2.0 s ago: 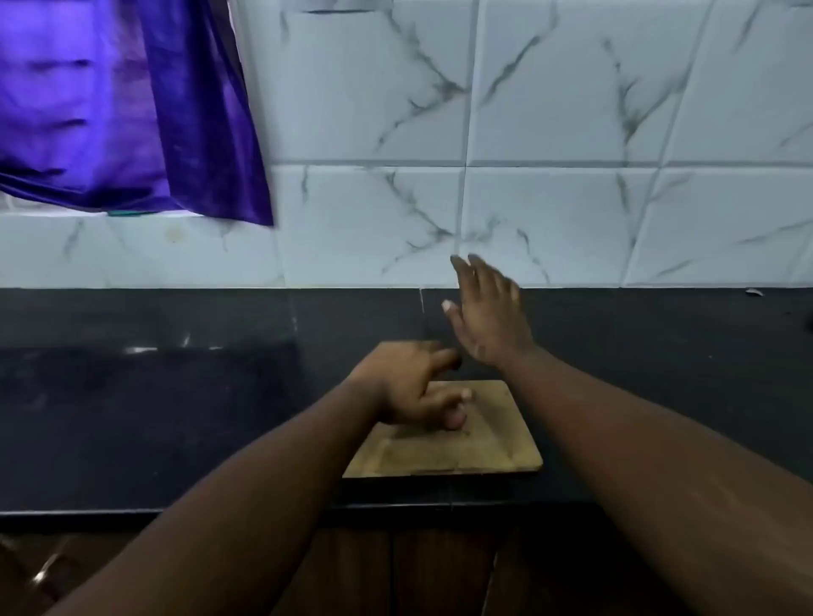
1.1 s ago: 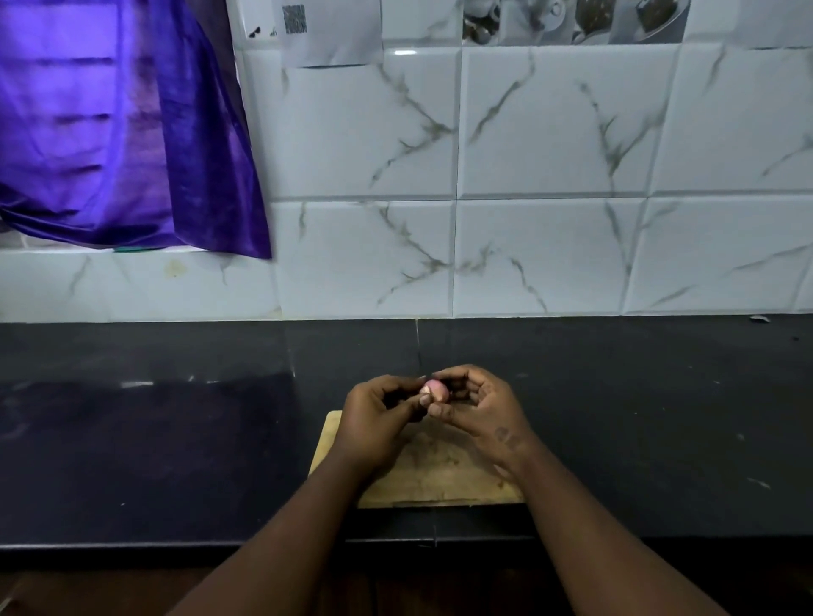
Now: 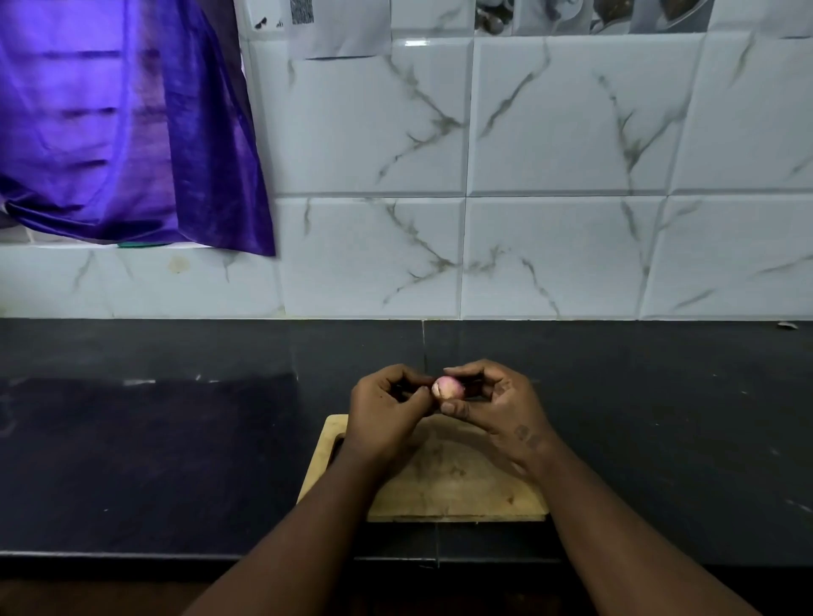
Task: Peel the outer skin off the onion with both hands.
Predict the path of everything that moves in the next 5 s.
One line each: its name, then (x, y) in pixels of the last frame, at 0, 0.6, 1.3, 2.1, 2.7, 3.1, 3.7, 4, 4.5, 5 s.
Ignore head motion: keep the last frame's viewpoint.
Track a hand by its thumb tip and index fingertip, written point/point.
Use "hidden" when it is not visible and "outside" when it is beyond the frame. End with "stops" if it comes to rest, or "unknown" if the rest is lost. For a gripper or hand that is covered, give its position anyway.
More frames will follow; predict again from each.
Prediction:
left hand: (426, 393)/(435, 384) (430, 395)/(434, 389) (435, 389)/(438, 372) (440, 389)/(442, 371) (446, 393)/(444, 382) (432, 393)/(432, 399) (446, 403)/(448, 391) (446, 399)/(448, 407) (439, 394)/(440, 382) (429, 392)/(434, 390)
right hand: (443, 410)/(449, 374) (446, 413)/(449, 376) (444, 410)/(450, 370) (447, 396)/(446, 363) (456, 390)/(444, 375) (470, 388)/(458, 379) (471, 382)/(454, 377) (469, 377)/(453, 370) (447, 410)/(451, 377) (444, 415)/(449, 378)

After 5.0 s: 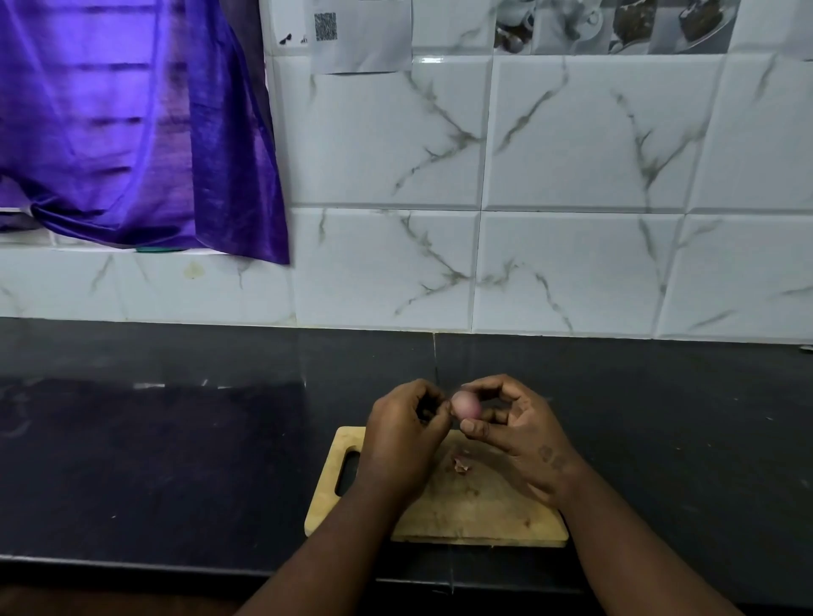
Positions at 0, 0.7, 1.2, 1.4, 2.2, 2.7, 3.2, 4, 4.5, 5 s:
small red onion: (465, 405) (464, 399) (484, 389) (469, 402) (472, 402) (466, 399) (467, 407) (468, 411) (467, 404) (467, 402)
left hand: (443, 406)/(449, 404) (445, 419)/(445, 424) (464, 433)/(458, 441) (447, 397)/(447, 422) (445, 416)/(447, 418) (452, 405)/(452, 390) (445, 408)/(450, 398) (452, 409)/(457, 397) (445, 405)/(449, 404) (447, 398)/(450, 398)
right hand: (459, 431)/(465, 392) (475, 405)/(463, 379) (500, 380)/(475, 373) (483, 395)/(465, 385) (486, 389)/(467, 384) (476, 403)/(463, 384) (472, 411)/(465, 388) (483, 394)/(455, 396) (469, 412)/(460, 391) (479, 395)/(459, 386)

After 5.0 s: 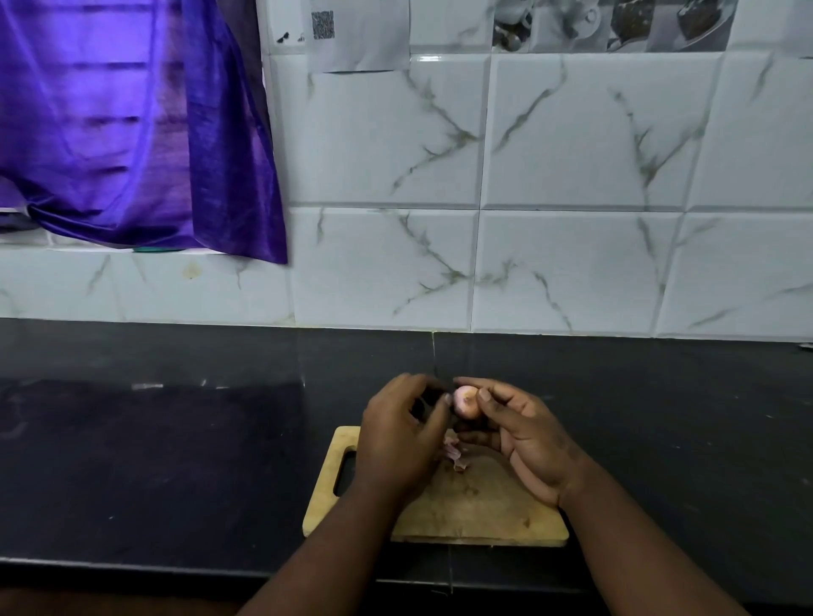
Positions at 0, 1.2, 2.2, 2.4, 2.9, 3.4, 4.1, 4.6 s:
left hand: (446, 397)/(449, 397) (452, 410)/(458, 399) (448, 404)/(454, 401) (439, 399)/(450, 401) (452, 412)/(457, 404) (438, 407)/(442, 407) (447, 404)/(448, 414) (444, 408)/(446, 413)
right hand: (478, 395)/(458, 385) (478, 395)/(455, 403) (477, 403)/(462, 401) (478, 401)/(460, 386) (469, 402)/(462, 386) (473, 408)/(458, 383) (469, 412)/(459, 385) (462, 420)/(460, 390)

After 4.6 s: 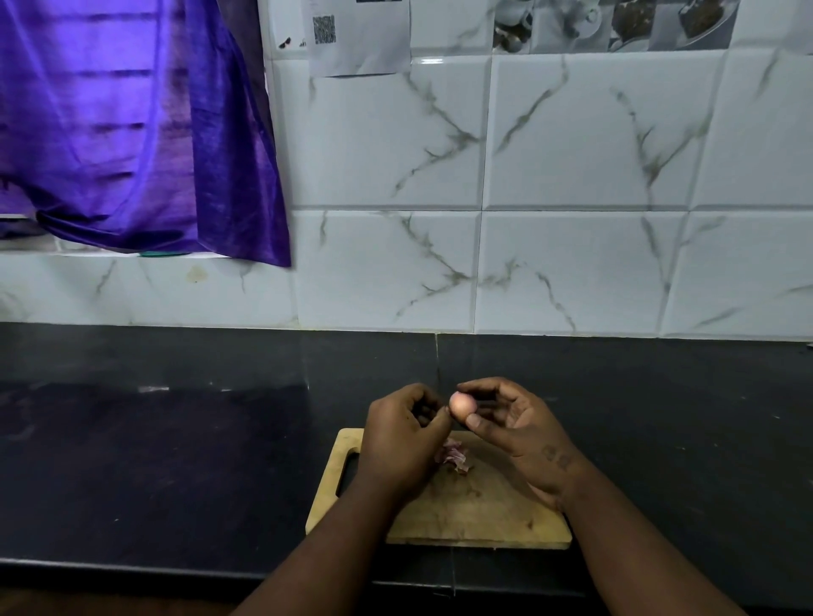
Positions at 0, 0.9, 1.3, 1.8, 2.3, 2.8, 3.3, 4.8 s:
left hand: (446, 410)/(448, 415) (449, 391)/(451, 410) (449, 402)/(452, 411) (456, 413)/(458, 417) (456, 408)/(455, 410) (457, 398)/(453, 413) (450, 406)/(456, 419) (471, 418)/(468, 396)
right hand: (464, 422)/(462, 392) (481, 401)/(468, 383) (474, 408)/(471, 386) (481, 403)/(468, 385) (473, 410)/(467, 388) (473, 407)/(466, 388) (474, 406)/(468, 391) (484, 396)/(471, 388)

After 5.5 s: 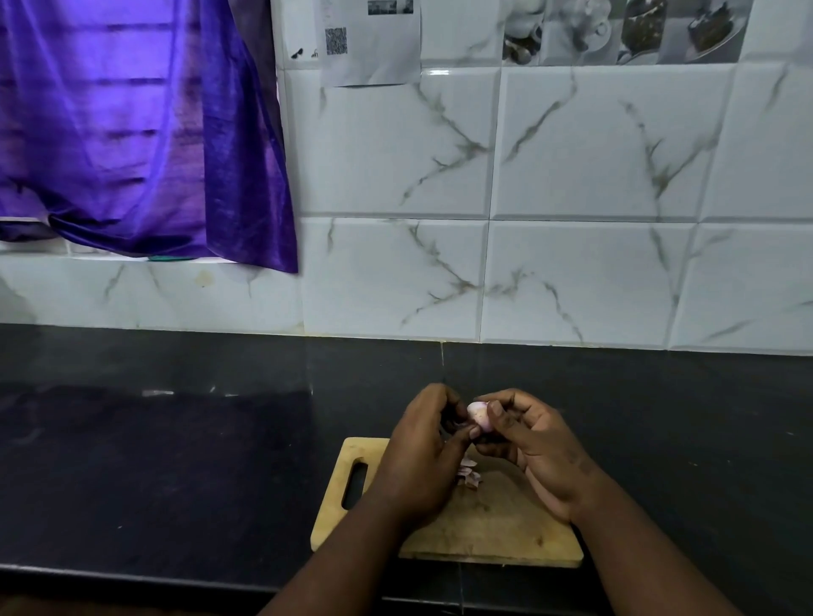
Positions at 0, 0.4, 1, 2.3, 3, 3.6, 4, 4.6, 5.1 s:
left hand: (473, 426)/(470, 414) (476, 426)/(473, 413) (467, 421)/(468, 411) (466, 413)/(463, 417) (439, 394)/(445, 418) (440, 411)/(445, 417) (457, 409)/(458, 420) (462, 414)/(463, 418) (463, 415)/(464, 412)
right hand: (492, 409)/(476, 405) (487, 414)/(479, 404) (486, 413)/(477, 402) (474, 437)/(488, 411) (477, 432)/(475, 401) stops

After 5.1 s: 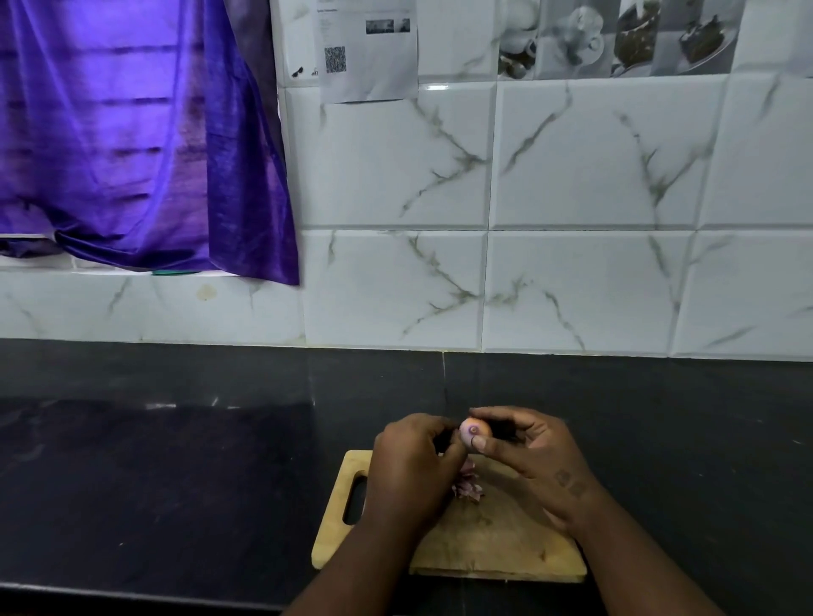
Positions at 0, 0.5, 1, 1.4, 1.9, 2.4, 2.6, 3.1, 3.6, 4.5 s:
left hand: (464, 427)/(465, 424) (461, 427)/(463, 422) (446, 437)/(446, 445) (464, 425)/(462, 437) (453, 427)/(450, 445) (453, 414)/(463, 423) (460, 431)/(467, 426) (462, 423)/(462, 424) (446, 429)/(455, 428) (464, 427)/(465, 427)
right hand: (475, 441)/(474, 412) (475, 442)/(478, 413) (480, 439)/(480, 408) (477, 440)/(476, 409) (486, 435)/(476, 405) (487, 428)/(479, 408) (479, 435)/(479, 409) (475, 448)/(483, 411) stops

